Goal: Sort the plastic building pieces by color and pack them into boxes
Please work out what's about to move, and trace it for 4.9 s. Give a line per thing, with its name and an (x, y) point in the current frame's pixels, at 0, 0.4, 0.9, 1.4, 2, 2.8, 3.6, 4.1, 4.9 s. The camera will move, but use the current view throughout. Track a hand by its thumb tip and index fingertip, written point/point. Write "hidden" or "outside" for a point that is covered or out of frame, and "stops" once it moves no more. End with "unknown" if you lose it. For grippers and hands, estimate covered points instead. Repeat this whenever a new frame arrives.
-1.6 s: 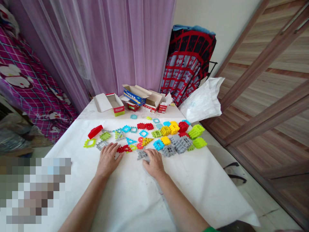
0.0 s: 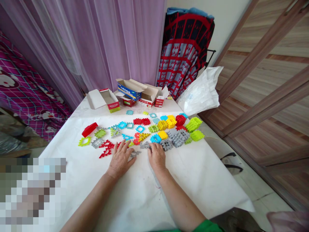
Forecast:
gray triangle piece: (145, 146) (146, 145) (145, 146) (146, 145) (147, 149) (148, 149) (144, 148) (147, 149) (147, 152)
gray triangle piece: (135, 153) (136, 154) (137, 150) (136, 148) (142, 148) (145, 151) (143, 149) (146, 151) (146, 154)
left hand: (134, 157)/(134, 152) (137, 158)/(134, 153) (136, 153)/(136, 149) (134, 152)/(135, 152) (139, 148)/(140, 150) (146, 155)/(144, 150) (141, 152)/(141, 153) (124, 150)/(127, 149) (124, 150)/(126, 149)
right hand: (150, 149)/(148, 146) (153, 151)/(149, 145) (151, 151)/(146, 146) (152, 150)/(147, 146) (155, 149)/(151, 143) (155, 150)/(151, 142) (148, 145)/(146, 142) (150, 146)/(143, 145) (151, 152)/(146, 152)

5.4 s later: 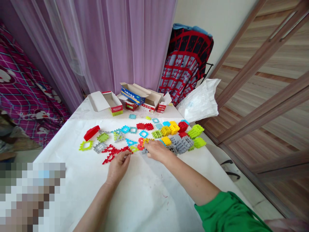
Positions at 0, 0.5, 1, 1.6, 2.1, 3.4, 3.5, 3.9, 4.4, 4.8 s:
gray triangle piece: (145, 150) (140, 136) (142, 142) (140, 127) (132, 131) (144, 134) stops
small pale blue square frame: (133, 130) (133, 130) (133, 130) (133, 130) (133, 130) (133, 130) (133, 130) (131, 130) (131, 131) (124, 139)
blue square frame piece: (144, 134) (144, 134) (144, 134) (136, 137) (129, 140) (127, 141) stops
red triangle piece: (126, 150) (126, 150) (128, 150) hidden hidden hidden hidden hidden hidden (121, 166)
left hand: (129, 155)/(131, 154) (129, 155)/(132, 154) (124, 152)/(126, 150) (126, 153)/(127, 146) (126, 153)/(127, 145) (125, 153)/(127, 146) (124, 152)/(126, 146) (123, 152)/(126, 145) (123, 150)/(123, 142) (120, 147)/(117, 143)
right hand: (149, 153)/(146, 150) (138, 137)/(137, 135) (140, 141)/(140, 139) (137, 130)/(138, 127) (132, 134)/(133, 132) (140, 130)/(138, 125) (140, 130)/(137, 125) (133, 134)/(129, 130) (132, 128)/(130, 129) (126, 143)/(126, 143)

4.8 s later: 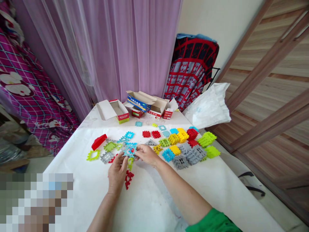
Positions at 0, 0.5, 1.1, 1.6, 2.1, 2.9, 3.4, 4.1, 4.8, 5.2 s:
small pale blue square frame: (131, 149) (133, 155) (148, 152) (170, 126) (163, 121) (161, 127) stops
small pale blue square frame: (139, 124) (139, 124) (139, 124) (139, 124) (139, 124) (139, 124) (138, 123) (164, 123) (162, 127) (162, 128)
left hand: (128, 157)/(125, 153) (133, 160)/(130, 156) (127, 159)/(125, 154) stops
right hand: (133, 153)/(133, 153) (137, 163)/(131, 154) (149, 158)/(144, 147) (168, 132)/(167, 123) (163, 127)/(161, 119) (164, 129)/(159, 123) (138, 127)/(138, 123) (165, 120)/(161, 121) (167, 128)/(163, 129) (165, 126)/(161, 128)

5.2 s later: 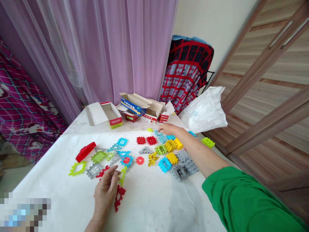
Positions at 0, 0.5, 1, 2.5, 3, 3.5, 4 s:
blue square frame piece: (127, 160) (127, 160) (127, 160) (127, 160) (126, 162) (134, 157) (134, 161)
bright blue triangle piece: (123, 154) (123, 154) (124, 154) (133, 150) stops
left hand: (117, 173)/(116, 167) (104, 171)/(105, 165) (101, 170)/(102, 164) (103, 170)/(106, 164) stops
right hand: (161, 132)/(157, 133) (141, 150)/(137, 149) (130, 153)/(127, 151) (136, 147)/(134, 147) (123, 171)/(127, 160) (138, 152)/(134, 150) (136, 166)/(135, 160)

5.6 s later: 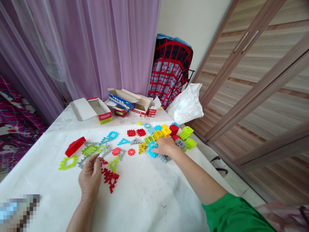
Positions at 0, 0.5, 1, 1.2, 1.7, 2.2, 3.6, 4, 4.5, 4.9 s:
blue square frame piece: (113, 135) (113, 135) (113, 135) (113, 135) (112, 136) (122, 142) (127, 161) (153, 149) stops
pale blue triangle piece: (105, 140) (105, 140) (105, 140) (105, 140) (105, 140) (116, 135) (122, 150) stops
left hand: (98, 159)/(98, 155) (98, 160)/(98, 155) (98, 160)/(98, 156) (98, 160)/(97, 156) (98, 160)/(98, 157) (98, 160)/(99, 156) (121, 165)/(120, 167) (112, 162)/(113, 162) (107, 162)/(108, 161) (93, 161)/(97, 160)
right hand: (153, 149)/(158, 147) (153, 153)/(159, 150) (130, 143)/(128, 141) (120, 141)/(115, 135) (113, 140)/(113, 138) (124, 137)/(128, 143) (131, 167)/(131, 155) (156, 152)/(158, 146) (156, 153)/(158, 146) (141, 159)/(138, 156)

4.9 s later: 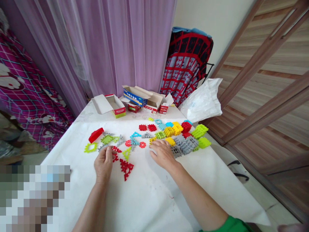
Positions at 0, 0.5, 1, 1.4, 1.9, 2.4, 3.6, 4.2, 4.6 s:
pale blue triangle piece: (134, 142) (133, 142) (143, 152) (144, 152) (138, 135) (135, 134) stops
gray triangle piece: (121, 140) (121, 140) (121, 140) (121, 140) (121, 140) (121, 140) (119, 141) (133, 139) hidden
right hand: (151, 151)/(149, 149) (136, 145)/(135, 141) (142, 155)/(145, 151) (148, 154)/(146, 155) (138, 138)/(139, 137) (137, 137)/(136, 136) (116, 142)/(122, 140) (137, 139)/(134, 135) (134, 146)/(134, 146)

